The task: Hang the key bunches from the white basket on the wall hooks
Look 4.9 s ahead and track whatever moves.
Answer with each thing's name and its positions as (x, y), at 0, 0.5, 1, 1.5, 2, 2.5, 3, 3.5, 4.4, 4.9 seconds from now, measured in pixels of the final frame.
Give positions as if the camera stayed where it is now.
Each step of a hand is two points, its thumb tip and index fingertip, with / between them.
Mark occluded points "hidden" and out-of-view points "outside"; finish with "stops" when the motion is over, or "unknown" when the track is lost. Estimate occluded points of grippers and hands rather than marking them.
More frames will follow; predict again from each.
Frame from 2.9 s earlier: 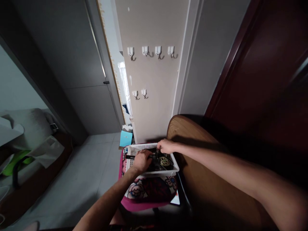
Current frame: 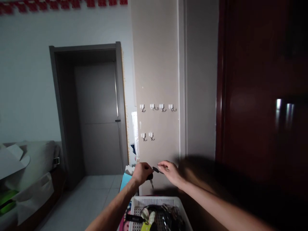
key bunch with round black key head: (151, 176) (145, 157) (142, 117) stops
left hand: (152, 170)/(152, 172) (147, 148)/(147, 152) (140, 127)/(140, 124) (141, 142)/(141, 140) (147, 161)/(148, 159) outside/(163, 228) outside (150, 212)/(149, 215) (156, 228)/(160, 223) outside
right hand: (159, 167)/(157, 167) (149, 151)/(148, 153) (144, 112)/(144, 113) unknown

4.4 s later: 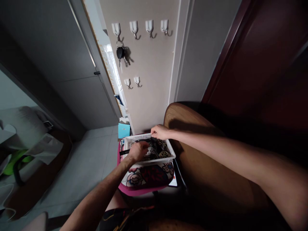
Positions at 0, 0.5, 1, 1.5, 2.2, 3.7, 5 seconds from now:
key bunch with slim black and silver keys: hidden hidden (147, 138) (145, 133) (147, 126) (149, 121) (142, 67)
left hand: (147, 151)/(150, 149) (150, 155)/(151, 154) (145, 137)/(143, 136) (141, 129)/(138, 128) (148, 131)/(146, 130) (153, 129)/(151, 131) (137, 104)/(137, 98)
right hand: (153, 136)/(152, 137) (153, 134)/(151, 136) (154, 140)/(152, 142) (146, 135)/(146, 135) (146, 125)/(147, 128) (150, 120)/(148, 123) (141, 58)/(141, 60)

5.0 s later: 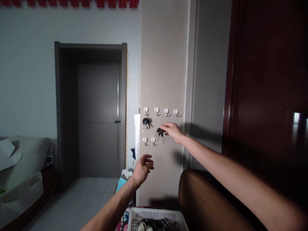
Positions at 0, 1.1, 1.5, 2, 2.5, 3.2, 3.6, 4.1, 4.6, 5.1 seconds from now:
key bunch with slim black and silver keys: (160, 133) (157, 121) stops
key bunch with dark oval fob: hidden hidden hidden (165, 230) (161, 212) (159, 197) (163, 197) (156, 158) (160, 123) (167, 123)
left hand: (152, 165)/(152, 158) (151, 189)/(152, 183) outside (159, 225)/(160, 221) (160, 213)/(160, 207) (160, 190)/(158, 181) (161, 187)/(160, 178) (152, 163)/(153, 158) (148, 152)/(149, 147) (146, 158)/(147, 153)
right hand: (160, 128)/(160, 128) (159, 165)/(157, 164) outside (179, 230)/outside (161, 209)/(156, 201) (163, 194)/(159, 194) (165, 189)/(164, 192) (155, 148)/(155, 151) (161, 117)/(160, 118) (167, 117)/(167, 118)

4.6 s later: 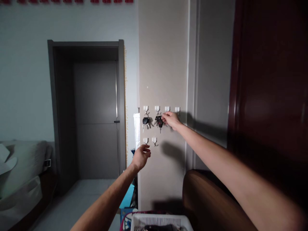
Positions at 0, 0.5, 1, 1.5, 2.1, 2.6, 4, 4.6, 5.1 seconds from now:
key bunch with dark oval fob: (161, 123) (168, 122) stops
key bunch with brass ornament and large rings: outside outside outside outside outside (174, 219) (165, 197) (171, 188) (181, 122)
left hand: (149, 154)/(150, 148) (147, 160)/(148, 155) (159, 220)/(162, 212) outside outside outside/(166, 226) (162, 192)/(162, 194) (167, 173)/(167, 175) (159, 160)/(160, 160)
right hand: (162, 116)/(161, 117) (168, 116)/(168, 117) (173, 202)/(170, 201) outside (175, 223)/(171, 220) (166, 205)/(166, 203) (171, 184)/(170, 182) (172, 168)/(173, 172) (183, 112)/(182, 113)

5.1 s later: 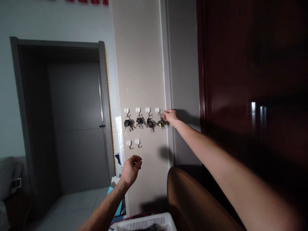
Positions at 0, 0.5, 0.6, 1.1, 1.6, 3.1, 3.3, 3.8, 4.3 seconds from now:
key bunch with silver clasp: hidden hidden hidden hidden hidden outside (153, 229) (148, 225) (145, 226)
left hand: (141, 162)/(142, 161) (143, 182)/(144, 181) (144, 196)/(145, 195) outside outside outside/(152, 220) (149, 221)/(150, 207) (147, 208)/(147, 198) (147, 206)/(144, 199)
right hand: (162, 112)/(162, 113) (161, 122)/(160, 122) (159, 132)/(158, 131) (161, 230)/outside outside outside (158, 225)/(154, 215) (151, 216)/(151, 209) (151, 224)/(147, 216)

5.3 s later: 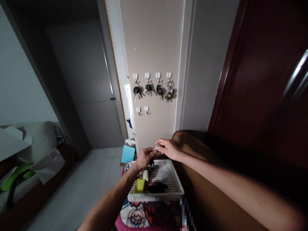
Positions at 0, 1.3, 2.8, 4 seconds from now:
key bunch with silver clasp: (154, 156) (141, 125) stops
key bunch with black pouch and brown strap: (157, 187) (157, 187) (159, 169) (150, 128)
left hand: (157, 151)/(157, 155) (139, 127)/(139, 126) (156, 163)/(159, 163) (150, 128)/(152, 124)
right hand: (157, 147)/(155, 146) (161, 156)/(157, 155) (154, 154)/(158, 156) (148, 117)/(149, 118)

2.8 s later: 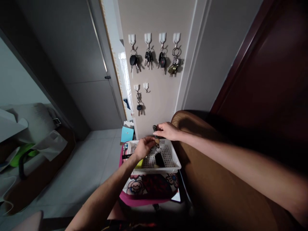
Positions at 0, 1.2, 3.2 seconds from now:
key bunch with black pouch and brown strap: (158, 148) (149, 108) (149, 109)
left hand: (156, 143)/(158, 143) (150, 108)/(151, 104) (143, 144)/(145, 137)
right hand: (154, 134)/(157, 136) (148, 96)/(148, 97) (165, 137)/(164, 138)

